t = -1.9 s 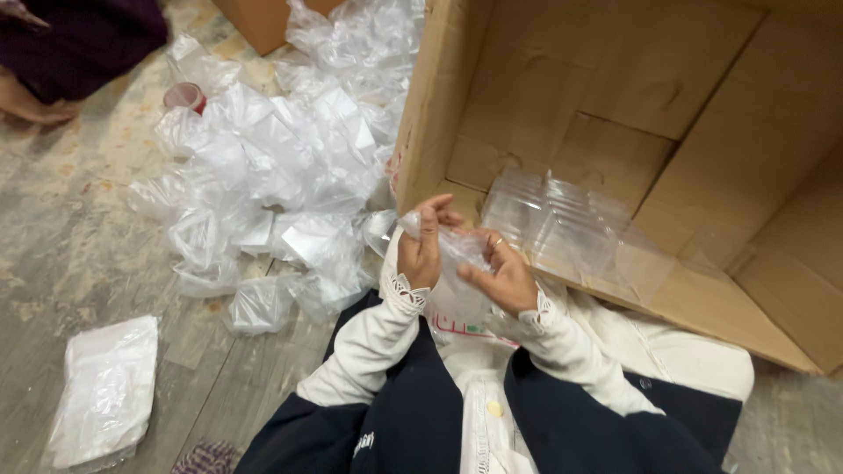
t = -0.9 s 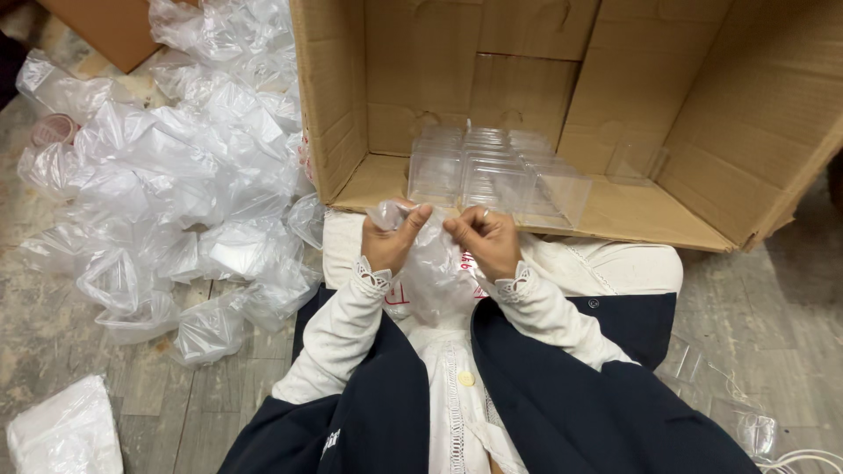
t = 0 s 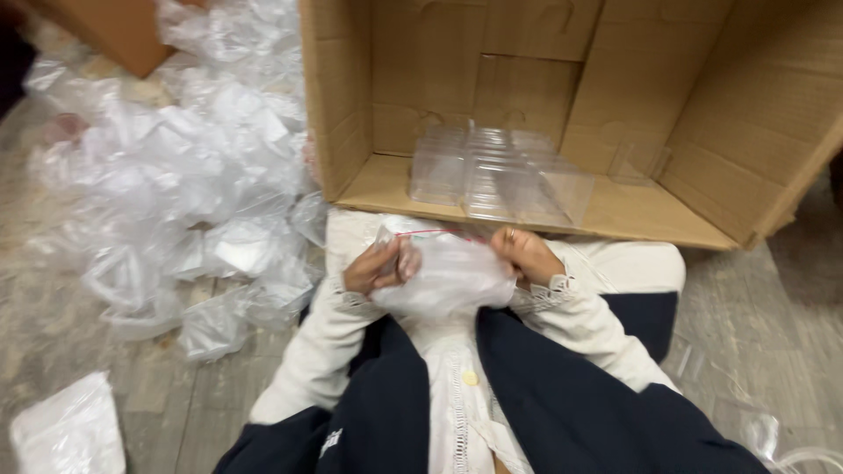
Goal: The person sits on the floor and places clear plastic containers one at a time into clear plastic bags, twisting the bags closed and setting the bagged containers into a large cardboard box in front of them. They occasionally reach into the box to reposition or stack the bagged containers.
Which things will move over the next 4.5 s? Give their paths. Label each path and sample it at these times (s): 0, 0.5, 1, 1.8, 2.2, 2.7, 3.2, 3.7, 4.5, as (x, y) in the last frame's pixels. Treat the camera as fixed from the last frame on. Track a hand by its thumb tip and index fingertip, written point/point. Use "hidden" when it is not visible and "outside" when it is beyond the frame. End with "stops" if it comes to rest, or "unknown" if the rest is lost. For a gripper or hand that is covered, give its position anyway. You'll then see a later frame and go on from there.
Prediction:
clear plastic bag: (445, 274) (464, 223) (373, 273) (251, 215) (315, 175) (363, 202) (401, 225) (421, 239) (545, 204)
left hand: (399, 274)/(406, 272) (463, 164)/(461, 162) (358, 232)/(370, 230) (235, 162)/(230, 164) (286, 153)/(315, 151) (336, 168)/(359, 147) (404, 200)/(402, 194) (415, 202)/(418, 217) (527, 161)/(529, 155)
right hand: (491, 243)/(490, 252) (520, 177)/(525, 177) (422, 227)/(420, 235) (394, 232)/(397, 233) (373, 216)/(381, 174) (414, 214)/(425, 184) (436, 194)/(431, 194) (448, 208)/(442, 210) (594, 174)/(598, 178)

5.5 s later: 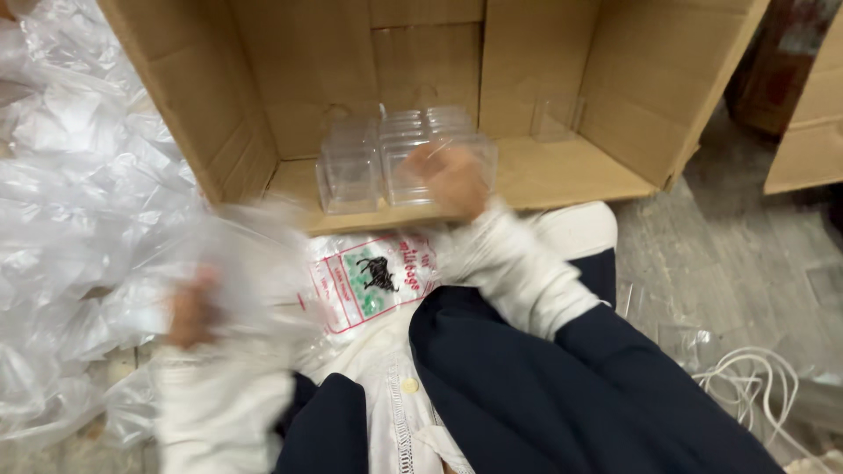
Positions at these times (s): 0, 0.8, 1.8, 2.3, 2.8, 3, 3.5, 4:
clear plastic bag: (257, 270) (178, 278) (370, 247) (382, 257) (360, 253) (373, 257) (399, 275) (446, 201)
clear plastic container: (557, 118) (537, 102) (444, 179) stops
left hand: (219, 284)/(220, 291) (128, 252)/(154, 243) (341, 193)/(353, 206) (358, 213)/(356, 229) (362, 222)/(368, 224) (367, 222)/(373, 237) (374, 225)/(386, 235) (410, 141)/(410, 137)
right hand: (415, 174)/(417, 167) (517, 115)/(558, 72) (382, 215)/(376, 206) (401, 199)/(391, 202) (383, 222)/(386, 227) (391, 215)/(394, 220) (411, 210)/(410, 221) (477, 148)/(480, 152)

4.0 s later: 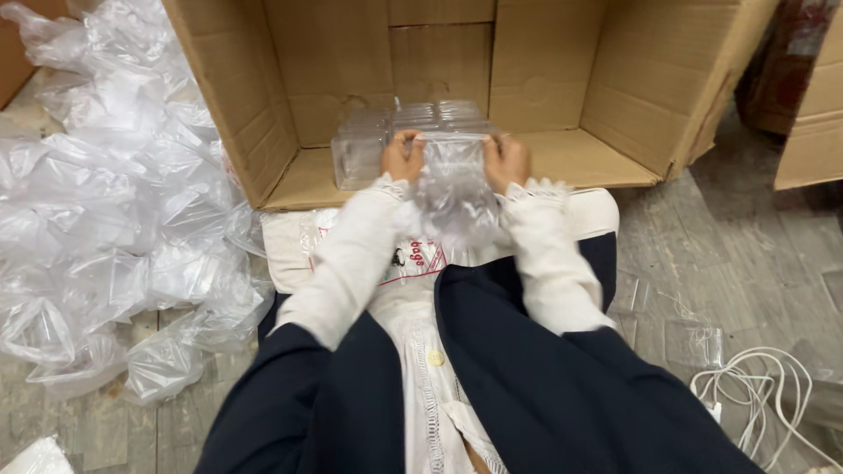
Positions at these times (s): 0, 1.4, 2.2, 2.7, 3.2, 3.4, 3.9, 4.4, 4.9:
clear plastic bag: (456, 191) (145, 211) (136, 201) stops
clear plastic container: (456, 165) (138, 203) (134, 196) stops
printed milk bags packet: (389, 250) (389, 250) (300, 287) (302, 289) (300, 290) (303, 287) (312, 286) (306, 287) (301, 282)
flat translucent plastic bag: hidden hidden hidden hidden hidden hidden hidden (380, 210) (399, 207)
left hand: (423, 133)/(424, 131) (197, 223)/(193, 235) (258, 316)/(255, 306) (269, 314)/(263, 298) (274, 308)/(265, 292) (277, 305)/(269, 291) (284, 299)/(274, 286) (278, 300)/(250, 288) (384, 282)/(315, 229)
right hand: (487, 142)/(490, 147) (462, 225)/(469, 219) (423, 231)/(424, 225) (380, 233)/(380, 231) (376, 235)/(378, 222) (368, 230)/(376, 224) (386, 223)/(395, 220) (393, 197)/(403, 189) (430, 184)/(433, 179)

